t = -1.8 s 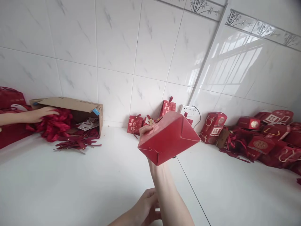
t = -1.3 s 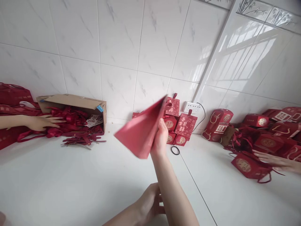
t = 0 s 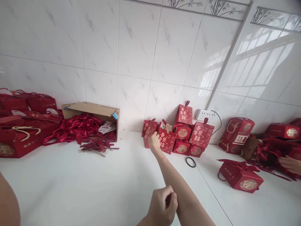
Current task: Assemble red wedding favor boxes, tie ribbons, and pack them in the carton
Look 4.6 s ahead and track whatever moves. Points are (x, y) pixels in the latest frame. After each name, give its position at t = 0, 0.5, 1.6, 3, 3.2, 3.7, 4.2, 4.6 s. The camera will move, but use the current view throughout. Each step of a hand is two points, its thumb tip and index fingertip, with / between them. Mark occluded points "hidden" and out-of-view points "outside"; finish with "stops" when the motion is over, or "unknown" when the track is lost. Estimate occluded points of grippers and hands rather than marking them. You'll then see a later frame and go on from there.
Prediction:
red triangular favor box with red tab: (201, 134) (201, 134) (214, 134) (170, 170) (184, 175) (192, 174) (188, 166) (219, 128)
left hand: (175, 193)/(168, 202) (180, 208)/(172, 212) (185, 207)/(177, 213) (167, 172)/(165, 162) (175, 187)/(174, 164) (182, 198)/(180, 170) (169, 174)/(168, 168) (177, 192)/(179, 186)
right hand: (152, 137)/(153, 135) (152, 140)/(153, 134) (220, 137)/(212, 136) (179, 178)/(170, 167) (188, 192)/(181, 192) (200, 195)/(186, 185) (201, 162)/(199, 159) (224, 127)/(231, 127)

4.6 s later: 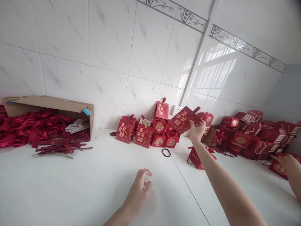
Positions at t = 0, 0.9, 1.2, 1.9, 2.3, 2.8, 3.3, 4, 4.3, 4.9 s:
red triangular favor box with red tab: (185, 121) (158, 112) stops
red favor box with bow and gold medallion: (172, 141) (172, 141) (169, 141) (177, 142) (160, 164) (183, 145) (180, 145) (177, 144) stops
red favor box with bow and gold medallion: (198, 159) (198, 159) (198, 159) (198, 159) (198, 159) (198, 159) (198, 159) (180, 146) (144, 170) (145, 173)
left hand: (150, 182)/(153, 176) (150, 187)/(154, 186) (151, 187)/(155, 187) (153, 183)/(154, 177) (152, 176)/(147, 160) (153, 178)/(148, 161) (154, 185)/(156, 188) (150, 177)/(150, 173) (136, 162)/(134, 157) (119, 154)/(129, 156)
right hand: (190, 119)/(195, 119) (159, 119)/(164, 118) (168, 131)/(171, 130) (187, 141)/(185, 141) (162, 182)/(173, 161) (182, 151)/(193, 145) unknown

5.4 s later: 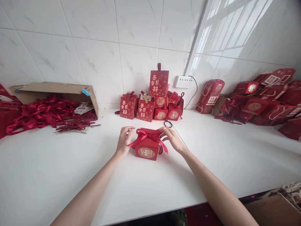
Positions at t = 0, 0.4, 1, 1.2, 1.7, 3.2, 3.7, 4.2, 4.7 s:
left hand: (133, 130)/(135, 129) (139, 134)/(141, 128) (146, 138)/(144, 139) (147, 138)/(146, 141) (148, 138)/(148, 140) (140, 134)/(133, 147) (137, 140)/(136, 145) (139, 140)/(134, 146) (139, 138)/(135, 145)
right hand: (162, 127)/(158, 132) (156, 133)/(156, 135) (141, 156)/(137, 157) (141, 156)/(136, 157) (158, 138)/(156, 138) (153, 137)/(159, 140) (155, 138)/(157, 142) (157, 139)/(159, 143) (163, 136)/(161, 136)

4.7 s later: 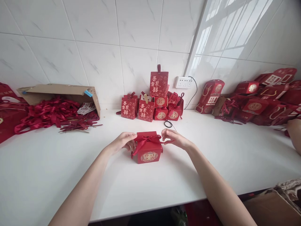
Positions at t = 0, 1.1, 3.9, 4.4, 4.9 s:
red favor box with bow and gold medallion: (148, 148) (207, 179) (288, 216) hidden hidden
left hand: (139, 137)/(135, 144) (156, 159)/(154, 161) (182, 180)/(208, 175) (186, 198)/(201, 177) (177, 177)/(183, 178)
right hand: (163, 135)/(161, 136) (236, 188)/(210, 171) (298, 221)/(300, 215) unknown

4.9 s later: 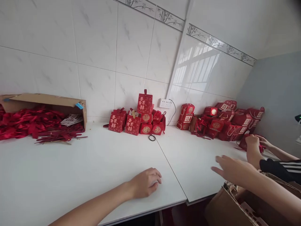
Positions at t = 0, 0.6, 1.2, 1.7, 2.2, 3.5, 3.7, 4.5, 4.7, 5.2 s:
red triangular favor box with gold tab: (133, 125) (133, 127) (132, 150) (132, 149) (132, 148) (136, 150) (135, 147) (105, 131) (107, 128) (108, 126)
red favor box with bow and white label: hidden hidden hidden hidden hidden (97, 140) (97, 140) (134, 131) (133, 130) (132, 148)
left hand: (156, 185)/(161, 187) (140, 169)/(146, 169) (124, 141)/(120, 135) (131, 155)/(129, 145) (131, 155)/(129, 143) (135, 157)/(134, 146) (134, 154)/(133, 144) (110, 141)/(107, 134) (113, 144)/(114, 136) unknown
right hand: (214, 166)/(218, 168) (137, 125)/(135, 119) (136, 136)/(134, 138) (134, 145)/(142, 130) (140, 139)/(136, 138) (141, 141)/(141, 134) (140, 146)/(143, 130) (131, 132)/(138, 126) (128, 130)/(137, 124) (134, 156)/(141, 140)

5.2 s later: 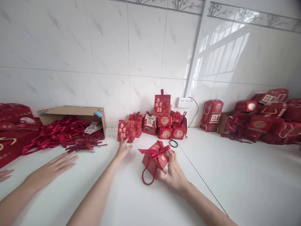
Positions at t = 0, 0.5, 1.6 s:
red favor box with bow and white label: (156, 158) (152, 160) (158, 173)
right hand: (159, 167)/(164, 147) (163, 164)/(162, 149) (168, 159)/(169, 161)

